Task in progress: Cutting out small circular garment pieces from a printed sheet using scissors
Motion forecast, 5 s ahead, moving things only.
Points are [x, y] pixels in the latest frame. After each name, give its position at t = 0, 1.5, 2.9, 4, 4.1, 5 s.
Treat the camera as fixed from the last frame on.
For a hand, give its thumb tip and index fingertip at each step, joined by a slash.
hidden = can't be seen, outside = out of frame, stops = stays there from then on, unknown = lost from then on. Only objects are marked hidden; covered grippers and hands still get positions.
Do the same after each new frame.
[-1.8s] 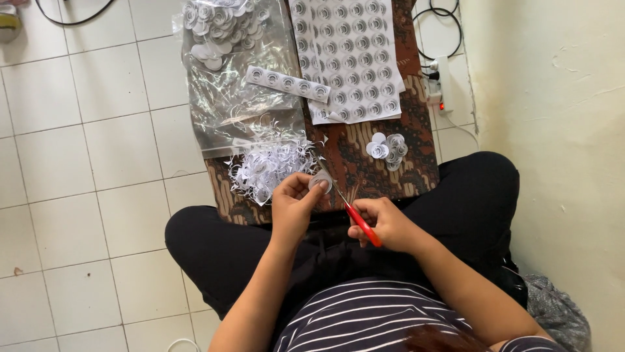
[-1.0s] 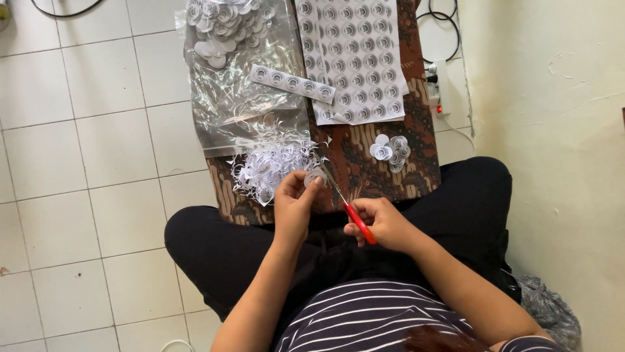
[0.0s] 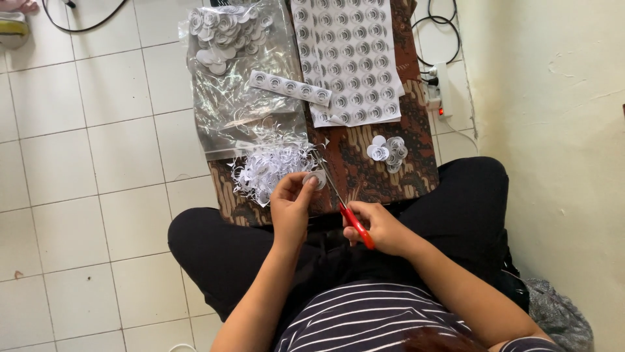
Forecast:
left hand: [316, 178]/[313, 175] [327, 182]/[320, 184] [329, 183]/[322, 184] [322, 180]/[317, 179] [320, 178]/[316, 177] [327, 182]/[321, 183]

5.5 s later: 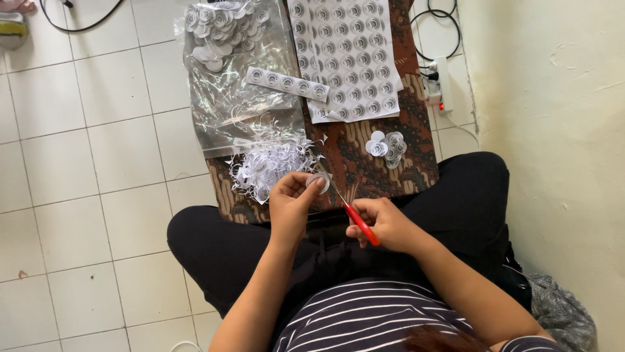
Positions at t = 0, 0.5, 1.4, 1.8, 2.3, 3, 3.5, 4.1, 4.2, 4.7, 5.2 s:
red-handled scissors: [348, 206] [348, 205] [348, 206] [346, 205] [341, 190] [350, 185] [356, 176] [351, 183] [355, 183] [354, 189] [343, 202]
small round printed piece: [317, 183] [317, 179] [321, 184] [319, 181] [312, 178] hidden hidden [315, 179] [312, 179] [313, 170] [306, 171]
left hand: [326, 179]/[318, 179] [321, 178]/[318, 181] [326, 182]/[320, 185] [326, 181]/[319, 181] [318, 176]/[315, 173] [363, 235]/[365, 232] [359, 213]/[355, 211] [312, 179]/[298, 161] [312, 179]/[305, 164] [310, 176]/[299, 165] [305, 172]/[303, 169]
right hand: [343, 232]/[355, 230] [342, 231]/[352, 228] [344, 235]/[352, 229] [342, 231]/[352, 228] [340, 199]/[339, 215] [351, 206]/[346, 209] [351, 197]/[345, 191] [351, 211]/[343, 203] [351, 211]/[345, 202] [364, 207]/[344, 215] [354, 236]/[343, 229]

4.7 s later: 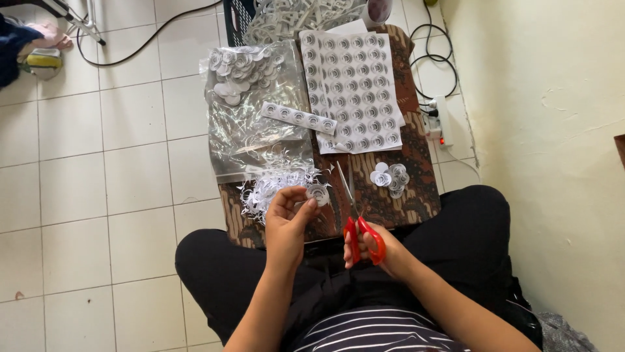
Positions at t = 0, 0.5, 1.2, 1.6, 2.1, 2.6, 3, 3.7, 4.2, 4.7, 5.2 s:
red-handled scissors: [355, 214] [345, 226] [349, 229] stops
small round printed piece: [317, 195] [311, 195] [313, 200] [316, 199] [318, 200] [325, 206] [329, 209] [330, 209] [330, 209] [328, 208] [323, 209]
left hand: [314, 200]/[304, 189] [309, 197]/[308, 193] [311, 197]/[308, 197] [317, 197]/[308, 194] [321, 199]/[310, 193] [326, 202]/[316, 202] [330, 205]/[320, 204] [331, 206]/[323, 205] [331, 205]/[323, 205] [330, 205]/[321, 201] [327, 207]/[318, 199]
right hand: [365, 232]/[346, 239] [355, 260]/[345, 253] [355, 266]/[348, 253] [355, 272]/[351, 253] [351, 263]/[351, 253] [358, 267]/[351, 256] [357, 266]/[351, 255] [357, 263]/[353, 255] [352, 261]/[352, 256] [352, 261]/[353, 257] [352, 262]/[358, 258]

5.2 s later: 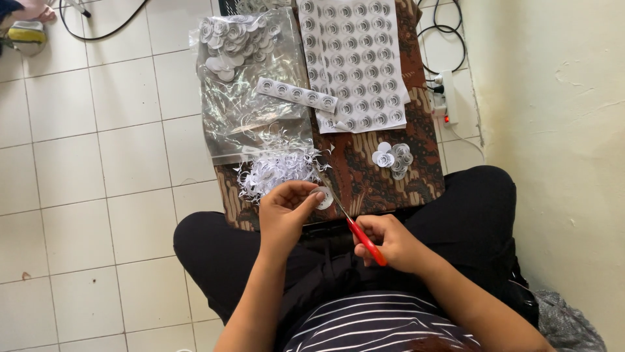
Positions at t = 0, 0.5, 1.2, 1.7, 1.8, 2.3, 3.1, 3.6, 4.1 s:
left hand: [324, 196]/[316, 188] [321, 194]/[311, 179] [323, 186]/[319, 190] [331, 191]/[324, 194] [332, 190]/[326, 194] [329, 191]/[323, 192] [324, 188]/[321, 190] [327, 191]/[323, 192] [331, 195]/[327, 195]

